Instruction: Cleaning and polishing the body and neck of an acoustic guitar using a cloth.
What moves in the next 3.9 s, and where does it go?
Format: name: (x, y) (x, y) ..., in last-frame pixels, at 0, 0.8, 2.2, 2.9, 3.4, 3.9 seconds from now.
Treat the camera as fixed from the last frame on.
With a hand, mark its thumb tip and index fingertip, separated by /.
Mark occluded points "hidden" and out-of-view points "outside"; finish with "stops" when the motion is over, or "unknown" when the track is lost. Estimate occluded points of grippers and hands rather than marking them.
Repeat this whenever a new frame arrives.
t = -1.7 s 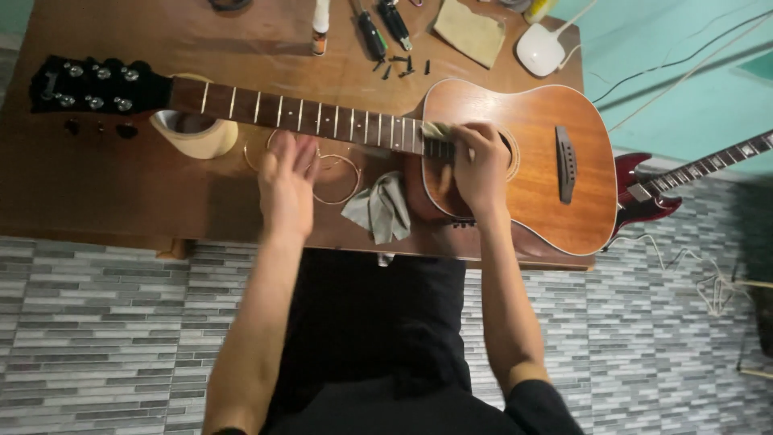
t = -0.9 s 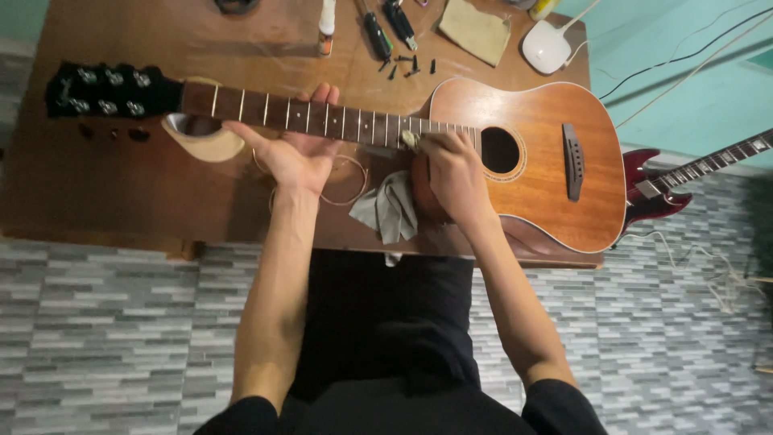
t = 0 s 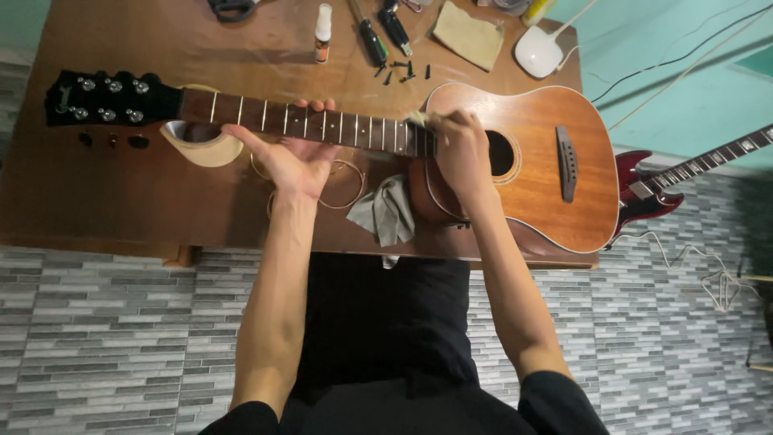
small olive-beige cloth: (418, 120) (491, 173) (431, 131) (427, 120) (422, 126) (434, 154)
right hand: (441, 132)/(430, 131) (507, 177)/(497, 165) (425, 144)/(419, 144) (435, 128)/(425, 125) (423, 141)/(415, 128) (427, 163)/(427, 157)

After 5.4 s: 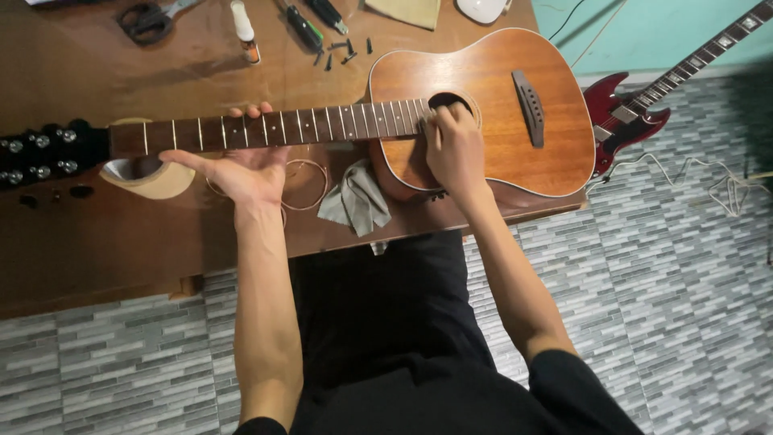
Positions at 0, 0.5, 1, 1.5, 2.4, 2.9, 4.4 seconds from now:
small olive-beige cloth: (428, 118) (405, 95) (437, 106) (428, 101) (419, 127) (408, 120) (359, 112)
left hand: (162, 158)/(236, 119) (161, 158)/(236, 119) (161, 154)/(235, 115) (162, 158)/(235, 119) (179, 149)/(252, 109) (167, 153)/(241, 114) (159, 159)/(232, 117)
right hand: (430, 124)/(434, 127) (417, 102)/(419, 102) (443, 103)/(440, 93) (430, 103)/(425, 100) (418, 127)/(421, 121) (437, 110)/(432, 90) (367, 126)/(354, 120)

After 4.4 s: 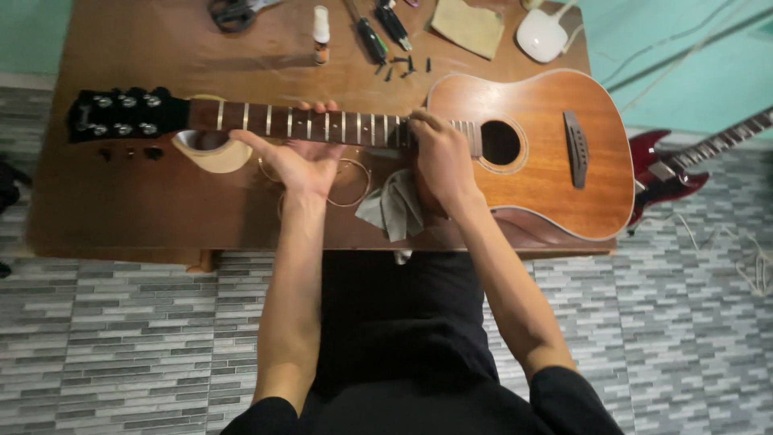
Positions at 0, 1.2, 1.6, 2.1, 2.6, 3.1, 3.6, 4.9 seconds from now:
small olive-beige cloth: (413, 123) (371, 135) (362, 134) (331, 118) (302, 118) (316, 123) (281, 116) hidden
left hand: (231, 135)/(302, 108) (229, 131)/(298, 107) (231, 131)/(299, 106) (230, 133)/(300, 98) (222, 136)/(303, 100) (205, 135)/(253, 100) (202, 127)/(259, 89) (183, 138)/(223, 95)
right hand: (419, 137)/(407, 130) (378, 138)/(365, 137) (364, 145)/(350, 141) (337, 121)/(322, 119) (305, 120)/(298, 123) (315, 121)/(309, 114) (284, 110)/(279, 111) (213, 101)/(211, 100)

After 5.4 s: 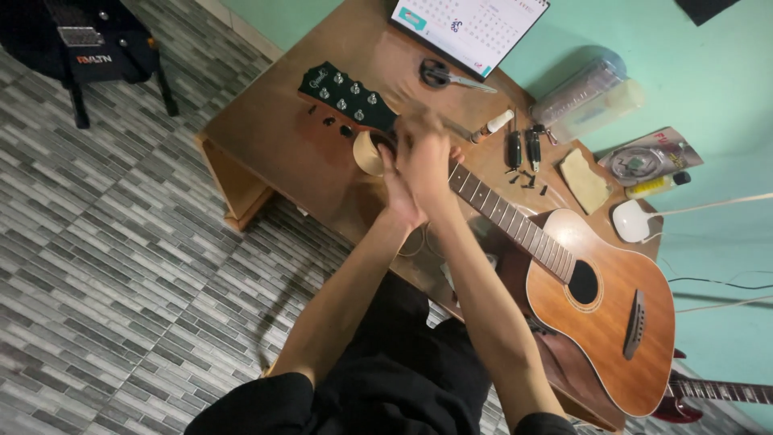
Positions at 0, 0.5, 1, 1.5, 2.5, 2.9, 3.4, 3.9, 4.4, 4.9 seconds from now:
small olive-beige cloth: hidden (403, 128) (423, 173) (423, 160) (477, 195) (501, 208) (478, 185) (498, 208) (483, 272) (470, 298)
left hand: (383, 139)/(434, 130) (376, 141)/(423, 126) (388, 126)/(450, 140) (391, 128)/(445, 137) (386, 141)/(442, 134) (387, 142)/(441, 136) (389, 143)/(445, 136) (396, 143)/(445, 138) (506, 293)/(501, 262) (500, 269)/(473, 291)
right hand: (398, 126)/(398, 124) (411, 124)/(407, 123) (424, 175)/(427, 167) (437, 158)/(436, 159) (495, 205)/(489, 203) (497, 224)/(498, 220) (484, 190)/(484, 192) (509, 230)/(509, 232) (521, 282)/(515, 282) (495, 283)/(497, 278)

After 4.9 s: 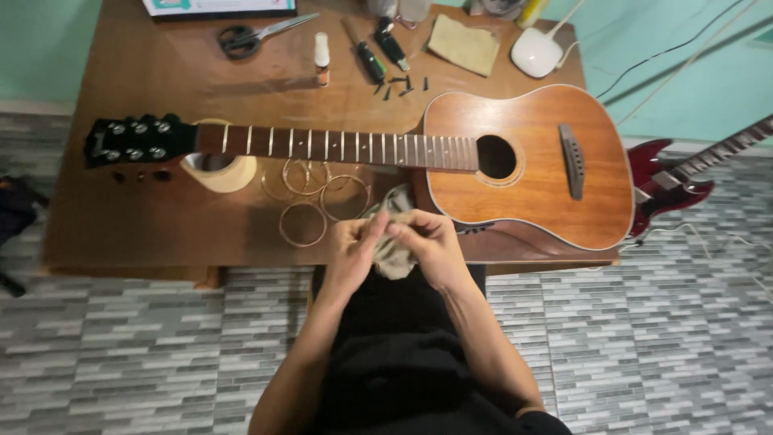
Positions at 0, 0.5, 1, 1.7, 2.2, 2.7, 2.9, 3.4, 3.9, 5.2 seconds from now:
small olive-beige cloth: (393, 245) (472, 51) (453, 60) stops
light grey cloth: (396, 203) (396, 203) (409, 205) (398, 136) (376, 142) (343, 129) (321, 137) (256, 118) (266, 128) (441, 129)
left hand: (387, 210)/(376, 246) (372, 223)/(373, 231) (403, 212)/(401, 201) (231, 166)/(262, 152) (209, 153)/(256, 123) (210, 152)/(251, 149) (222, 161)/(253, 147) (194, 193)/(209, 126) (200, 187)/(214, 127) (222, 140)/(258, 119)
right hand: (390, 227)/(390, 220) (493, 16)/(506, 36) (442, 216)/(442, 205) (367, 175)/(370, 140) (338, 189)/(346, 145) (275, 193)/(302, 128) (254, 204)/(274, 138) (174, 186)/(203, 117) (174, 204)/(178, 125) (382, 172)/(433, 132)

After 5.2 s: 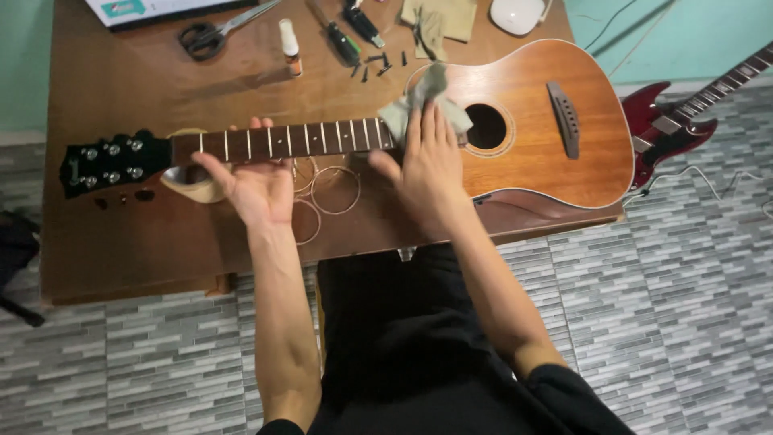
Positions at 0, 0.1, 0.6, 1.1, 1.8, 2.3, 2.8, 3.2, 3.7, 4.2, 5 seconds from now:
light grey cloth: (424, 110) (434, 92) (429, 118) (517, 156) (468, 223) (469, 154) (528, 148) (520, 129) (503, 75) (473, 71) (411, 103)
left hand: (199, 154)/(233, 126) (199, 156)/(236, 127) (199, 165)/(235, 129) (235, 179)/(276, 178) (455, 218)/(443, 193) (352, 146)/(336, 155) (306, 121)/(334, 119) (306, 118)/(334, 119) (306, 124)/(333, 122) (301, 123)/(334, 118) (301, 122)/(336, 116)
right hand: (367, 164)/(414, 114) (377, 141)/(426, 100) (386, 173)/(419, 119) (523, 173)/(521, 161) (498, 204)/(490, 203) (424, 185)/(468, 154) (507, 161)/(528, 140) (497, 142)/(526, 113) (480, 76)/(500, 58) (461, 86)/(459, 72) (407, 109)/(395, 104)

